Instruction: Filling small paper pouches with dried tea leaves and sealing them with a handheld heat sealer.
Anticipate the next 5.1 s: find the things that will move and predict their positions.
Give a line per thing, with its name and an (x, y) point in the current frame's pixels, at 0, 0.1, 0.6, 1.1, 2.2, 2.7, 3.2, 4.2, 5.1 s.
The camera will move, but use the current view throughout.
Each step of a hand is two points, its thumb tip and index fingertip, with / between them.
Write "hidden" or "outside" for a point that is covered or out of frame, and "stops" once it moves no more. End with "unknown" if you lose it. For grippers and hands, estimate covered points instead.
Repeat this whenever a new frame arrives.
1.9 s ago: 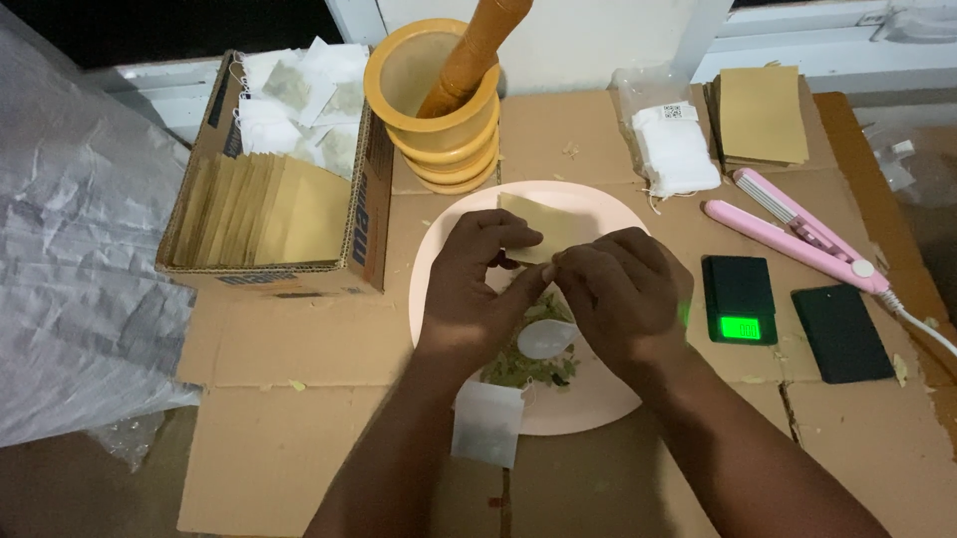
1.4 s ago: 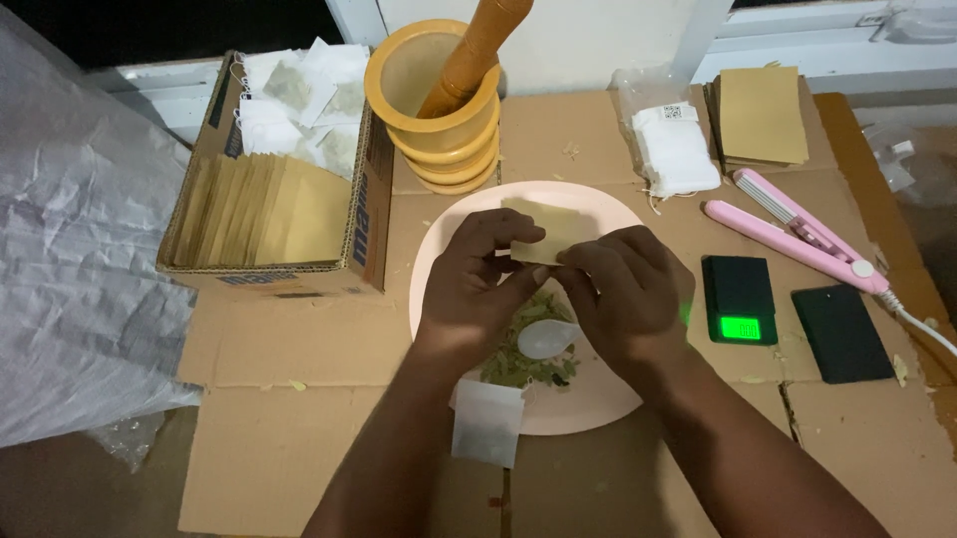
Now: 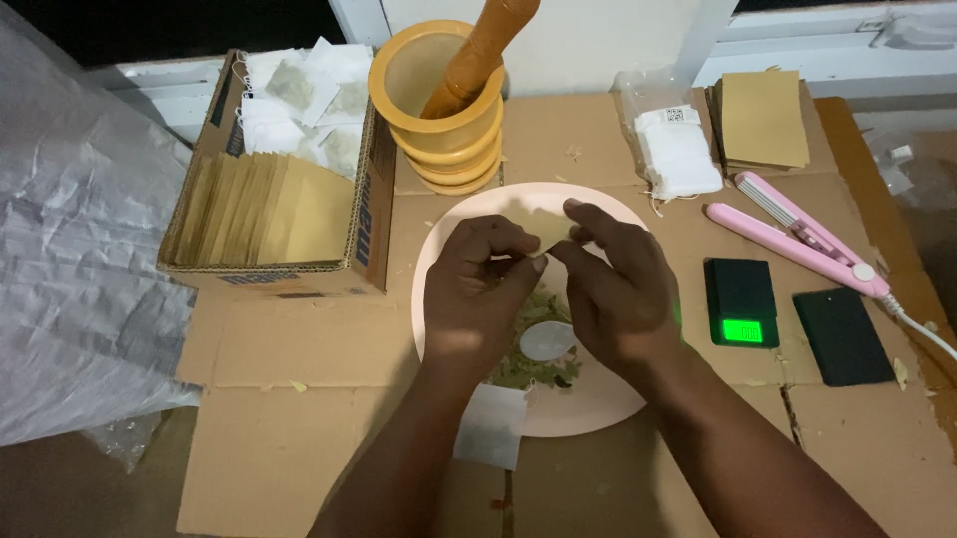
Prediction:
brown paper pouch: (547, 232) (551, 230) (540, 241) (538, 243) (532, 269) (530, 276) (522, 269) (525, 272) (537, 277)
left hand: (534, 254)/(534, 245) (532, 249)/(534, 241) (508, 243)/(497, 204) (492, 227)/(503, 203) (455, 221)/(480, 221) (478, 243)/(464, 216) (472, 236)/(454, 196) (526, 270)/(541, 220) (544, 304)/(552, 224)
right hand: (584, 249)/(560, 253) (576, 246)/(559, 252) (586, 245)/(582, 249) (561, 261)/(563, 255) (547, 273)/(525, 285) (562, 266)/(553, 311) (585, 270)/(577, 323) (562, 288)/(527, 278) (589, 272)/(563, 301)

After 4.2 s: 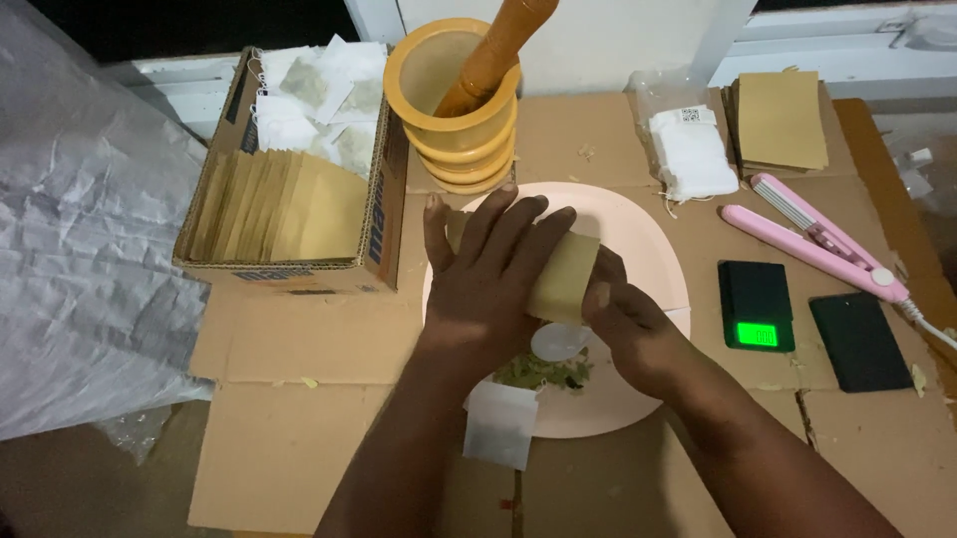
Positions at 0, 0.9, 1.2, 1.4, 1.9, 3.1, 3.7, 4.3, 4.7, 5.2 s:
brown paper pouch: (546, 269) (555, 275) (555, 277) (555, 277) (551, 276) (543, 275) (538, 276) (532, 272) (498, 247) (494, 246)
left hand: (546, 267)/(563, 217) (562, 302)/(573, 221) (566, 313)/(576, 225) (557, 308)/(572, 229) (554, 307)/(569, 220) (556, 309)/(559, 226) (558, 306)/(552, 230) (557, 304)/(546, 228) (526, 279)/(508, 216) (524, 282)/(505, 218)
right hand: (583, 285)/(547, 276) (608, 270)/(580, 299) (605, 277)/(574, 302) (586, 278)/(576, 312) (573, 287)/(570, 285) (579, 283)/(566, 286) (580, 283)/(565, 283) (612, 271)/(600, 253) (511, 405)/(491, 357) (528, 431)/(479, 381)

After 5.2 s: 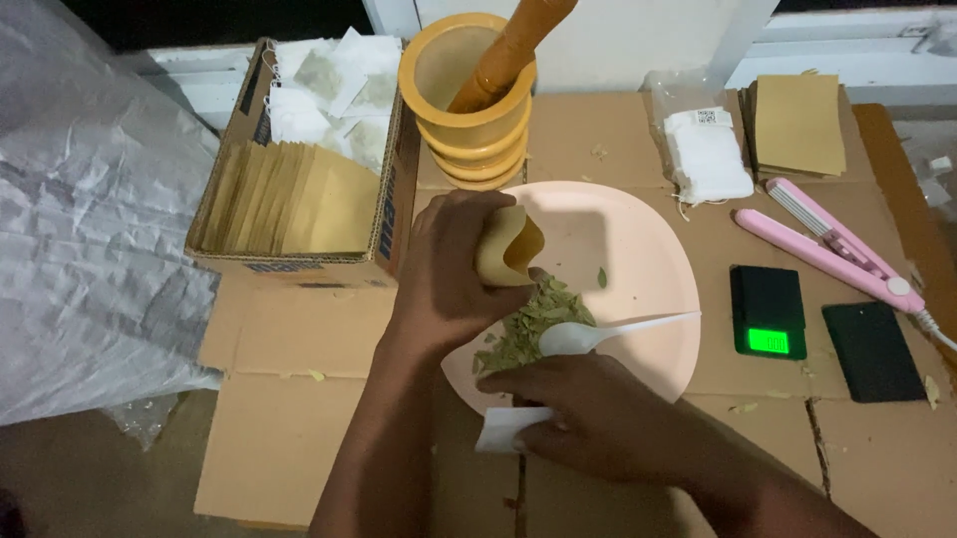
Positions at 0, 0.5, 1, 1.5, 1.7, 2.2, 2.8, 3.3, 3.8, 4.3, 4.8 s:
brown paper pouch: (502, 245) (523, 254) (542, 268) (545, 276) (547, 278) (549, 280) (552, 279) (552, 276) (555, 278) (557, 279) (562, 284)
white filled tea bag: (505, 429) (638, 255) (629, 269) (622, 275) (621, 276) (618, 275) (618, 271) (613, 270) (605, 275) (600, 282) (596, 288)
left hand: (531, 282)/(514, 218) (535, 297)/(530, 213) (550, 313)/(548, 225) (562, 322)/(561, 225) (562, 319)/(562, 227) (566, 323)/(562, 232) (566, 327)/(561, 225) (567, 318)/(561, 221) (569, 319)/(563, 221) (567, 315)/(565, 224) (570, 324)/(575, 233)
right hand: (531, 432)/(483, 380) (648, 247)/(654, 239) (630, 260)/(636, 262) (609, 272)/(627, 263) (603, 278)/(638, 271) (604, 271)/(631, 267) (605, 270)/(631, 264) (596, 272)/(616, 262) (609, 268)/(632, 272) (614, 273)/(623, 268) (603, 285)/(609, 275)

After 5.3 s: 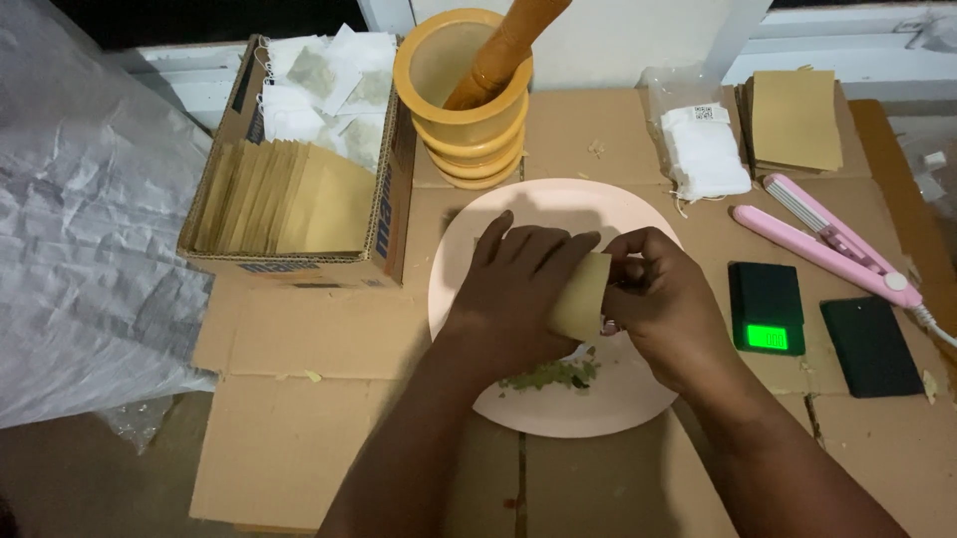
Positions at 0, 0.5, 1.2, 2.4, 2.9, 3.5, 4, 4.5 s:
brown paper pouch: (573, 291) (566, 264) (576, 242) (521, 268) (506, 260) (531, 276) (527, 276) (523, 277)
left hand: (582, 331)/(590, 241) (538, 252)/(517, 181) (512, 225)/(495, 179) (437, 218)/(479, 181) (409, 215)/(471, 182) (427, 220)/(509, 194) (424, 225)/(503, 191) (420, 238)/(497, 187)
right hand: (598, 289)/(600, 261) (610, 278)/(616, 248) (614, 262)/(624, 230) (577, 294)/(593, 239) (557, 323)/(563, 294) (574, 313)/(563, 270) (561, 328)/(571, 251) (539, 330)/(585, 236)

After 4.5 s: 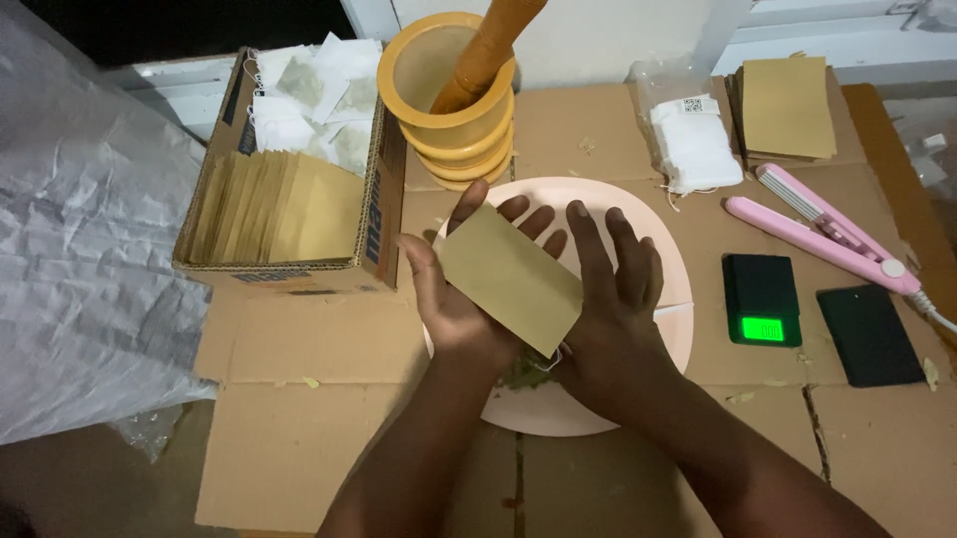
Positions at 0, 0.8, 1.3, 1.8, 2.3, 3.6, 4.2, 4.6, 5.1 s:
brown paper pouch: (510, 278) (514, 280) (510, 280) (507, 281) (508, 280) (510, 279) (478, 265) (492, 271) (480, 265)
left hand: (405, 243)/(480, 189) (408, 243)/(483, 187) (406, 244)/(476, 189) (400, 245)/(471, 187) (400, 247)/(470, 188) (425, 238)/(473, 187) (384, 231)/(436, 179) (392, 234)/(446, 184) (383, 232)/(435, 185)
right hand: (530, 329)/(571, 235) (558, 321)/(573, 238) (570, 329)/(565, 247) (564, 323)/(558, 249) (559, 324)/(564, 253) (561, 325)/(569, 242) (558, 330)/(541, 303) (547, 320)/(548, 307) (569, 315)/(576, 301)

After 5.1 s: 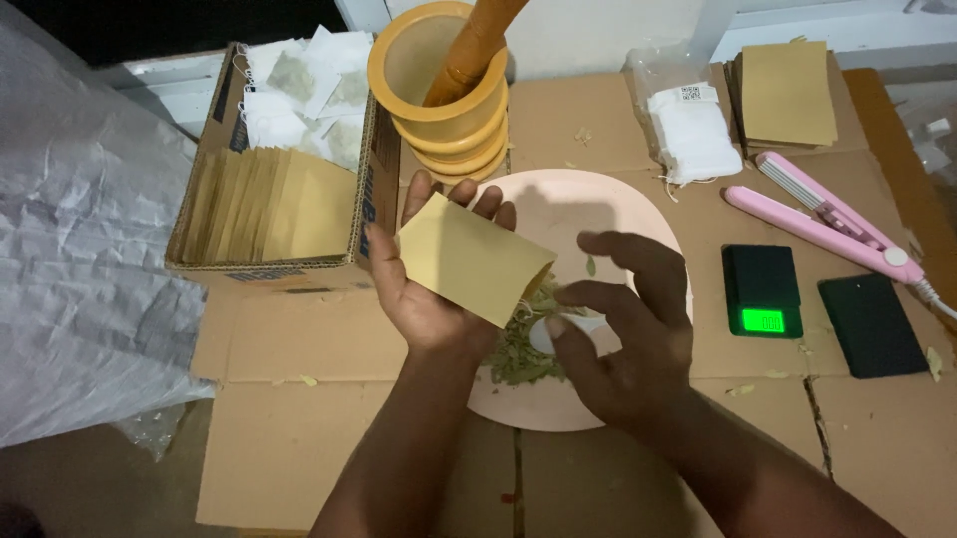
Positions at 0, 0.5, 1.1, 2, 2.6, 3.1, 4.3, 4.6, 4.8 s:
brown paper pouch: (471, 259) (477, 259) (496, 268) (473, 255) (497, 267) (480, 259) (528, 246) (505, 225) (539, 218)
left hand: (372, 226)/(424, 178) (376, 229)/(434, 182) (399, 225)/(460, 192) (373, 223)/(438, 182) (393, 228)/(459, 185) (378, 226)/(443, 185) (486, 227)/(475, 189) (471, 217)/(446, 177) (495, 223)/(471, 175)
right hand: (560, 308)/(568, 293) (553, 298)/(558, 303) (567, 278)/(577, 287) (542, 312)/(533, 291) (544, 315)/(540, 294) (573, 301)/(541, 282) (587, 269)/(577, 259) (596, 271)/(606, 225) (588, 262)/(591, 223)

